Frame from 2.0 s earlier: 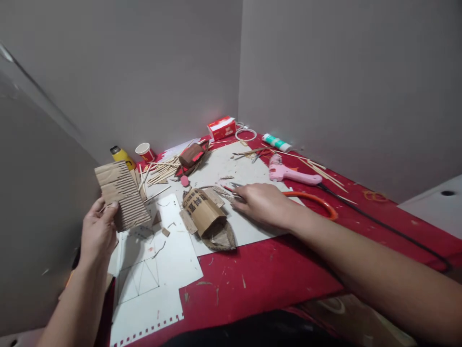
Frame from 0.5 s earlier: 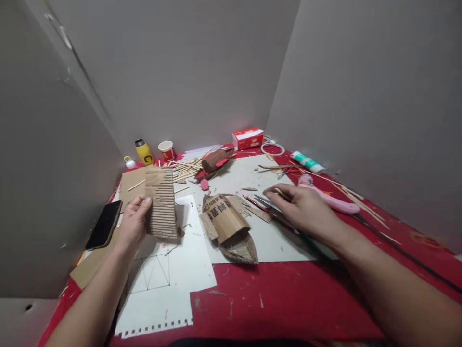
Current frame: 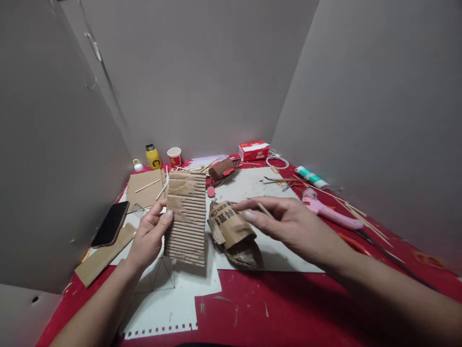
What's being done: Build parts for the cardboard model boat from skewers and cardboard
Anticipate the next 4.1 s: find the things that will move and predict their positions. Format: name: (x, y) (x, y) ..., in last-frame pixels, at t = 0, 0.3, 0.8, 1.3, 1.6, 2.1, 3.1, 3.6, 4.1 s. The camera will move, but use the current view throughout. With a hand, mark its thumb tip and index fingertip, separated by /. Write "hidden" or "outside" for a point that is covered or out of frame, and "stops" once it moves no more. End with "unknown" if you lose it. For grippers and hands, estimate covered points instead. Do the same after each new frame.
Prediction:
corrugated cardboard sheet: (186, 218) (201, 219) (183, 179) (177, 183) (179, 187) (189, 185) (170, 178) (172, 184) (172, 185)
short wooden skewer piece: (265, 211) (233, 203) hidden hidden hidden hidden (276, 161) hidden hidden
left hand: (175, 212)/(178, 204) (179, 221)/(189, 215) (176, 215)/(177, 204) (172, 206)/(168, 198) (174, 205)/(170, 197) (177, 211)/(175, 203) (173, 210)/(173, 207) (174, 208)/(174, 208) (175, 209)/(174, 211)
right hand: (239, 214)/(235, 217) (214, 207)/(229, 219) (280, 177)/(267, 194) (310, 201)/(294, 214) (321, 202)/(296, 215) (307, 214)/(286, 213) (277, 168)/(264, 177) unknown

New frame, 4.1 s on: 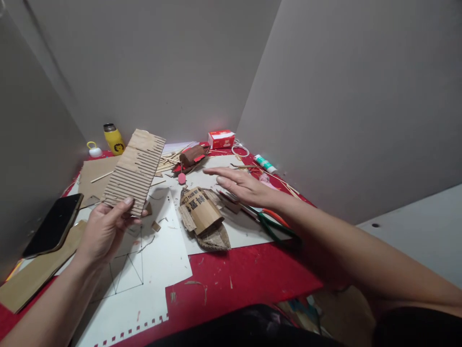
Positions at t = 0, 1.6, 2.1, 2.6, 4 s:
corrugated cardboard sheet: (134, 173) (137, 166) (124, 155) (131, 153) (165, 174)
green and orange scissors: (258, 213) (311, 194) (261, 233) (207, 276) (198, 268)
left hand: (139, 200)/(137, 203) (135, 201)/(131, 205) (117, 201)/(121, 200) (113, 205)/(113, 196) (140, 223)/(140, 215)
right hand: (216, 181)/(201, 175) (295, 200)/(288, 222) unknown

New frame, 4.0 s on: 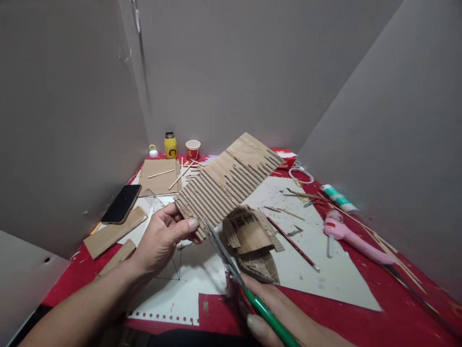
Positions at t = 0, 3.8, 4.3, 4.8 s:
corrugated cardboard sheet: (230, 183) (244, 183) (238, 194) (223, 185)
green and orange scissors: (242, 284) hidden hidden (215, 238)
left hand: (200, 221)/(198, 213) (186, 223)/(187, 230) (187, 227)/(182, 232) (181, 212)/(179, 215)

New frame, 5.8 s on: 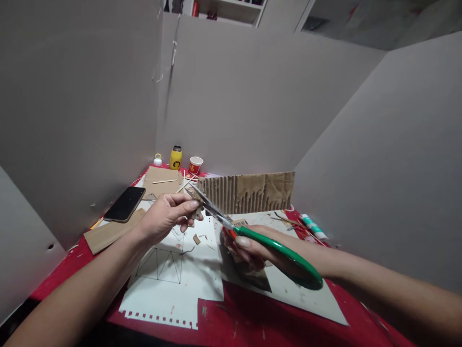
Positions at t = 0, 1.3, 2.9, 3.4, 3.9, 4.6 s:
corrugated cardboard sheet: (244, 193) (201, 216) stops
green and orange scissors: (233, 228) (225, 192) (286, 202) (287, 223) (270, 218) (273, 218)
small cardboard strip: hidden (184, 189) (187, 192) (214, 217) (261, 261) (236, 238)
left hand: (201, 203)/(197, 214) (188, 192)/(187, 194) (192, 193)/(194, 192) unknown
right hand: (233, 238)/(246, 256) (222, 201)/(229, 210) (281, 209)/(291, 217) (287, 227)/(297, 233) (271, 225)/(272, 220) (333, 240)/(336, 247)

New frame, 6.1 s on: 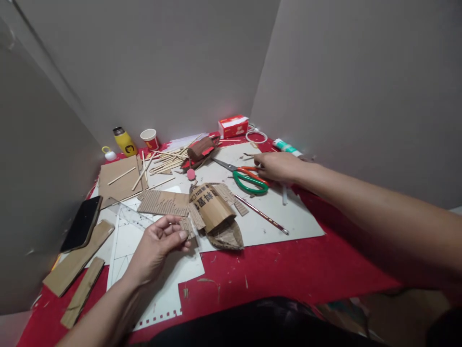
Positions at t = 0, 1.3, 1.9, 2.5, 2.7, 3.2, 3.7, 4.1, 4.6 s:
small cardboard strip: (186, 229) (181, 229) (199, 259) (213, 268) (218, 268) (218, 265) (217, 261) (218, 264) (215, 257)
left hand: (188, 232)/(182, 222) (187, 235)/(180, 238) (202, 263)/(200, 269) (213, 266)/(213, 259) (218, 267)/(214, 262) (222, 269)/(216, 268) (222, 262)/(216, 263) (222, 264)/(216, 267) (218, 258)/(211, 259)
right hand: (253, 172)/(253, 165) (261, 166)/(263, 168) (203, 262)/(211, 262) (230, 267)/(216, 262) (229, 280)/(237, 283) (256, 217)/(257, 225) (253, 175)/(253, 169) (251, 168)/(249, 163) (259, 187)/(251, 175)

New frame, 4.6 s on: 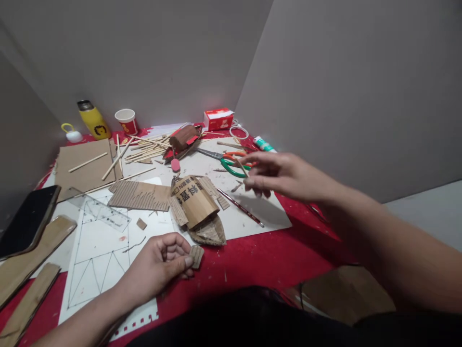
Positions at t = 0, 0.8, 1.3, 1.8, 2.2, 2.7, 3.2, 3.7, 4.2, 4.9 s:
small cardboard strip: (196, 256) (196, 257) (197, 257) (198, 260) (204, 267) (203, 264) (203, 268) (207, 274) (217, 300) (218, 305)
short wooden skewer piece: (242, 168) (220, 268) (222, 264) (216, 259) (216, 269) (222, 266) (273, 309) (250, 267) (251, 279) (268, 273)
left hand: (200, 258)/(191, 258) (200, 264)/(192, 255) (201, 265)/(192, 256) (200, 264)/(193, 258) (207, 272)/(199, 265) (207, 271)/(198, 261) (207, 276)/(198, 261) (208, 280)/(200, 268) (201, 314)/(226, 316) (201, 318)/(224, 317)
right hand: (244, 182)/(236, 169) (221, 263)/(224, 263) (223, 255)/(229, 254) (221, 252)/(227, 253) (218, 257)/(222, 256) (230, 261)/(232, 253) (247, 280)/(241, 279) (243, 268)/(234, 274) (241, 287)/(242, 280) (256, 275)/(241, 282)

